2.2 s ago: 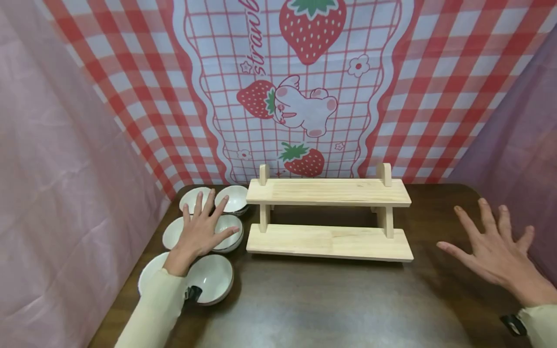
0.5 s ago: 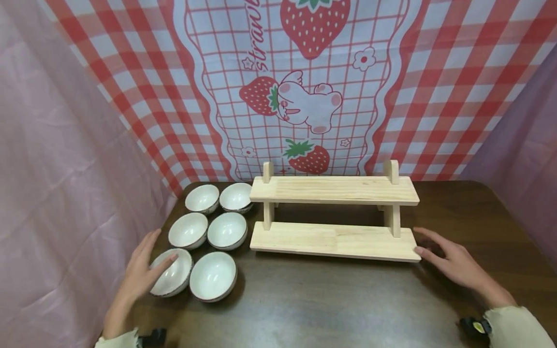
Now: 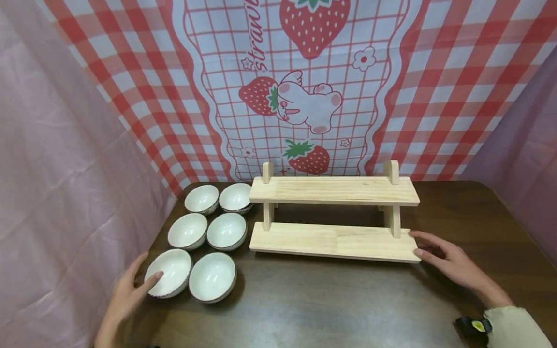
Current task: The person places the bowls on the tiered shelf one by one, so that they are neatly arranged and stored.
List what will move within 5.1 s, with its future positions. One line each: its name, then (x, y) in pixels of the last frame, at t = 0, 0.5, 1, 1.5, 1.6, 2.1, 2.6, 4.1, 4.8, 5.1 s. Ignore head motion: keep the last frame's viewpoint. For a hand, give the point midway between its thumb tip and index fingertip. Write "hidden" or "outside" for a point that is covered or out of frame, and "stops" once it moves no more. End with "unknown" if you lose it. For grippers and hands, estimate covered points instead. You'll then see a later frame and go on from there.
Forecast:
white bowl with dark patterned rim: (169, 274) (169, 273) (171, 273) (171, 273) (171, 273) (171, 273) (171, 275) (178, 248) (210, 228) (224, 222)
left hand: (161, 261) (162, 272) (163, 273) (161, 274) (160, 274) (160, 276) (158, 277) (162, 248) (193, 225) (206, 219)

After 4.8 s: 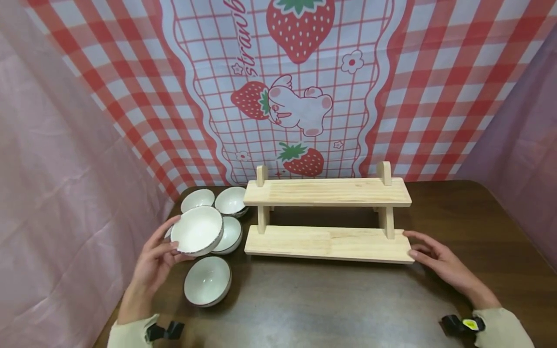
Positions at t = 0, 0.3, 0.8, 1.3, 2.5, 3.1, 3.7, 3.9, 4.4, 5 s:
white bowl with dark patterned rim: (198, 231) (211, 225) (234, 214) (263, 205) (310, 189) (330, 186) (352, 182) (357, 181) (368, 179) (372, 178)
left hand: (186, 229) (199, 222) (223, 208) (251, 199) (295, 182) (316, 178) (339, 174) (343, 173) (353, 172) (358, 171)

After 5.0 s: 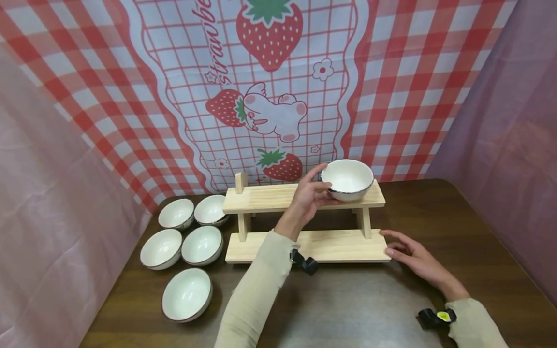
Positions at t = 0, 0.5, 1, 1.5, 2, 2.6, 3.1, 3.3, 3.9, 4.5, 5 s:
left hand: (333, 174) (335, 172) (333, 173) (323, 176) (307, 181) (283, 193) (266, 206) (258, 211) (223, 226) (188, 241) (156, 257)

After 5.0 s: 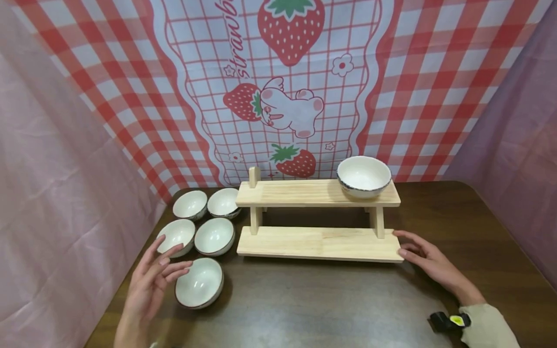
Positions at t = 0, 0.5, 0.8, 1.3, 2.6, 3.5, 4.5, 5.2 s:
pale green bowl with brown rim: (199, 283) (199, 283) (199, 283) (199, 283) (200, 282) (201, 282) (201, 279) (211, 268)
left hand: (173, 246) (160, 266) (158, 272) (162, 281) (189, 274) (191, 275) (191, 273) (199, 262)

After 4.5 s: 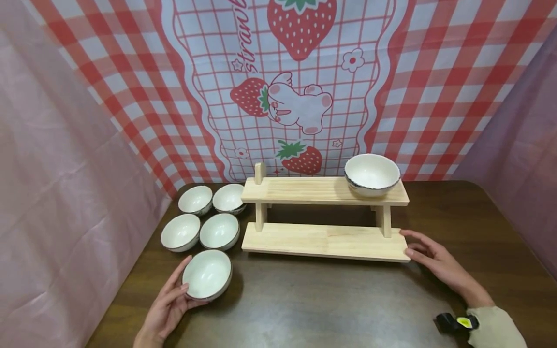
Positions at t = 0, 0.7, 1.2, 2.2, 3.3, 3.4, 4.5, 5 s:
pale green bowl with brown rim: (207, 276) (216, 265) (221, 251) (239, 218) (279, 191) (281, 190) (310, 178) (315, 176)
left hand: (196, 269) (204, 257) (209, 243) (226, 210) (265, 183) (267, 182) (297, 171) (302, 169)

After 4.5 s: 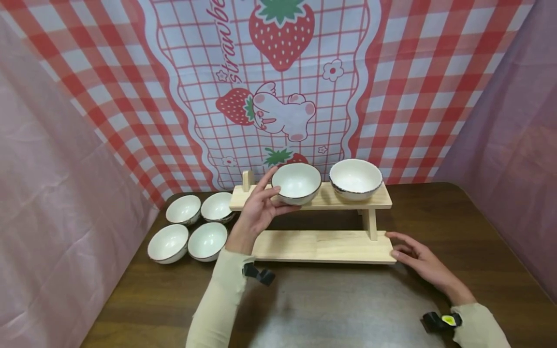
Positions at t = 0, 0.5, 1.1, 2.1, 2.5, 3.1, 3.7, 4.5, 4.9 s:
left hand: (283, 177) (288, 174) (291, 174) (287, 173) (282, 177) (267, 186) (247, 198) (212, 217) (191, 227)

